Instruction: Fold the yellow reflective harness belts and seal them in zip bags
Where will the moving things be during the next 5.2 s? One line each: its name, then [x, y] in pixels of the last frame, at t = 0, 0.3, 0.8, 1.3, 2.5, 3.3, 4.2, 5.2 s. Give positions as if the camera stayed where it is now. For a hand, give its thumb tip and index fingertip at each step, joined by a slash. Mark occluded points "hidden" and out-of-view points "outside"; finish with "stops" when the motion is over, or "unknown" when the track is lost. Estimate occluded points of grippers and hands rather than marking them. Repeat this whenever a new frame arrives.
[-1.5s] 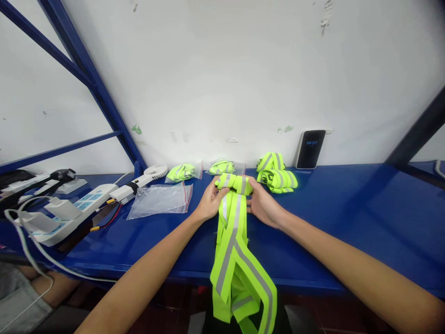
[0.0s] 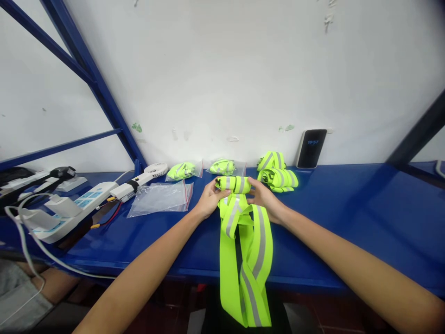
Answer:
yellow reflective harness belt: [245, 232] [247, 227] [246, 231] [241, 226] [244, 227] [241, 213] [230, 197] [233, 202]
left hand: [233, 192]/[229, 183] [230, 194]/[230, 183] [233, 189]/[230, 186] [227, 183]/[226, 182] [236, 191]/[237, 184] [234, 189]/[232, 178] [223, 180]/[218, 170] [231, 188]/[225, 175]
right hand: [246, 179]/[238, 183] [245, 186]/[240, 182] [244, 182]/[236, 184] [247, 203]/[237, 177] [239, 195]/[241, 179] [244, 191]/[247, 172] [243, 194]/[242, 185] [245, 187]/[241, 180]

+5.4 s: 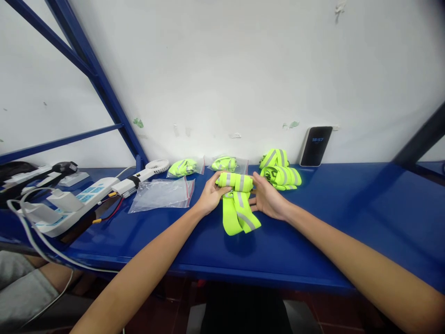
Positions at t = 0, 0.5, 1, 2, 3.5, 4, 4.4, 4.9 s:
yellow reflective harness belt: [237, 199] [241, 201] [240, 196] [237, 182] [239, 190] [242, 192] stops
left hand: [234, 189]/[230, 176] [232, 184]/[234, 179] [233, 189]/[232, 172] [236, 190]/[228, 174] [230, 198]/[235, 175] [238, 188]/[237, 182] [237, 184]/[233, 182] [201, 191]/[204, 170]
right hand: [250, 175]/[238, 180] [249, 191]/[244, 179] [251, 196]/[246, 178] [242, 194]/[244, 178] [243, 191]/[246, 187] [241, 191]/[241, 181] [240, 187]/[242, 182] [242, 186]/[248, 182]

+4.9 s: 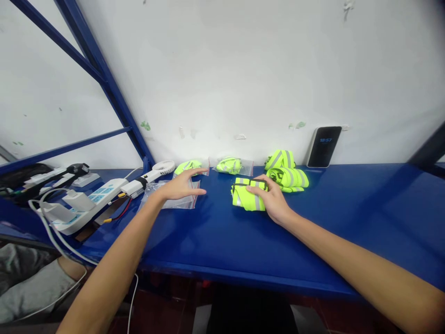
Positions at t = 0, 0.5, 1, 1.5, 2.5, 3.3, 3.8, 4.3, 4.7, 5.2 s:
yellow reflective harness belt: [248, 195] [246, 198] [256, 184] [255, 192] [254, 194] [248, 197] [244, 198] [219, 192] [228, 198] [230, 197]
clear zip bag: [174, 199] [176, 194] [213, 184] [215, 191] [221, 192] [222, 194] [223, 195] [222, 194] [230, 200] [233, 199]
left hand: [207, 192]/[210, 171] [195, 203]/[198, 179] [238, 199]/[239, 160] [249, 210]/[252, 174] [253, 213]/[247, 173] [249, 211]/[251, 185] [253, 206]/[253, 186] [254, 212]/[264, 187] [227, 178]/[231, 168] [226, 180]/[232, 186]
right hand: [247, 188]/[254, 184] [244, 192]/[249, 188] [260, 175]/[265, 174] [253, 182]/[256, 179] [252, 184]/[257, 181] [249, 190]/[251, 184] [247, 194]/[247, 195] [242, 205]/[238, 199] [239, 210]/[239, 212] [239, 212]/[239, 211]

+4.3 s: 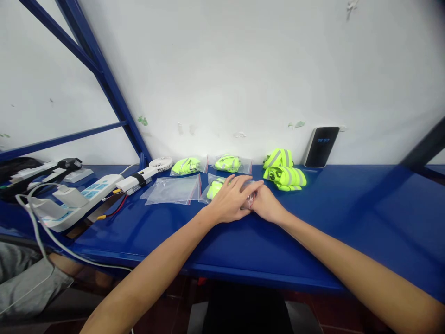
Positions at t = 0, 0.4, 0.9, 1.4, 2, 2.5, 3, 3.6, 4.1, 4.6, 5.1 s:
yellow reflective harness belt: [218, 189] [227, 195] [229, 195] [230, 195] [230, 195] [231, 214] [231, 215] [251, 225] stops
clear zip bag: [222, 190] [230, 196] [232, 196] [233, 195] [233, 194] [230, 213] [231, 214] [251, 225] stops
left hand: [252, 210]/[264, 185] [226, 175]/[230, 165] [225, 177]/[231, 184] [232, 182]/[232, 182] [238, 189]/[229, 182] [231, 182]/[227, 198] [235, 196]/[234, 192] [245, 194]/[242, 195] [242, 191]/[239, 190] stops
right hand: [241, 202]/[237, 196] [238, 207]/[237, 210] [238, 209]/[238, 209] [238, 204]/[241, 203] [241, 195]/[239, 204] [244, 194]/[247, 188] unknown

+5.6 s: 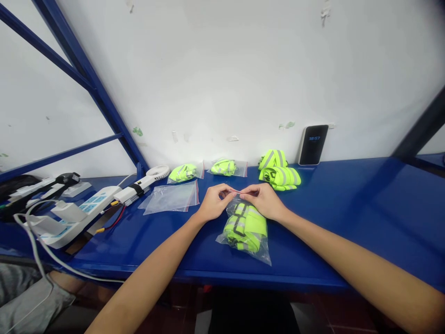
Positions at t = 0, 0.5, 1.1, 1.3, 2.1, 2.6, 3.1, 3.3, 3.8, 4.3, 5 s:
yellow reflective harness belt: [245, 228] [246, 229] [244, 229] [244, 229] [245, 230] [242, 228] [234, 223] [234, 223] [225, 223] [218, 191] [219, 179]
clear zip bag: [245, 228] [245, 229] [244, 229] [244, 230] [244, 230] [241, 227] [234, 221] [234, 221] [229, 219] [228, 187] [218, 178]
yellow reflective harness belt: [282, 178] [282, 178] [282, 178] [282, 178] [282, 178] [282, 178] [282, 178] [282, 178] [282, 178] [282, 178] [264, 191]
left hand: [237, 193]/[237, 194] [238, 195]/[237, 195] [237, 194]/[237, 195] [237, 194]/[237, 195] [238, 197]/[237, 199] [232, 192]/[232, 194] [223, 187]/[221, 189] [224, 188]/[219, 192] [212, 175]/[216, 178] [225, 191]/[226, 192] [231, 196]/[233, 185]
right hand: [240, 196]/[238, 196] [240, 195]/[239, 198] [241, 194]/[238, 198] [242, 195]/[239, 198] [241, 197]/[239, 201] [248, 195]/[247, 199] [247, 188]/[262, 193] [247, 191]/[263, 195] [238, 203]/[238, 202] [241, 193]/[249, 172] [261, 183]/[259, 179]

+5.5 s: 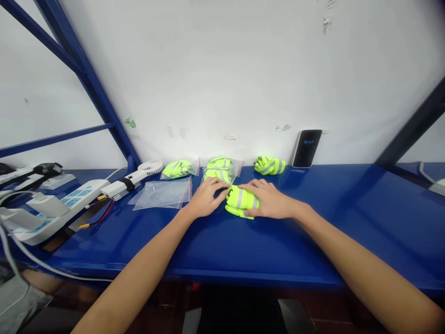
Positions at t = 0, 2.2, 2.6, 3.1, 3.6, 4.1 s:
yellow reflective harness belt: [241, 201] [236, 243] [240, 246] [245, 240] [249, 239] [249, 239]
left hand: [227, 192]/[231, 187] [220, 186]/[226, 178] [227, 192]/[228, 175] [220, 178]/[230, 180] [225, 185]/[226, 170] [226, 194]/[231, 176]
right hand: [246, 215]/[237, 188] [244, 190]/[243, 171] [248, 179]/[239, 184] [243, 198]/[235, 188] [245, 180]/[245, 173] [244, 180]/[241, 178]

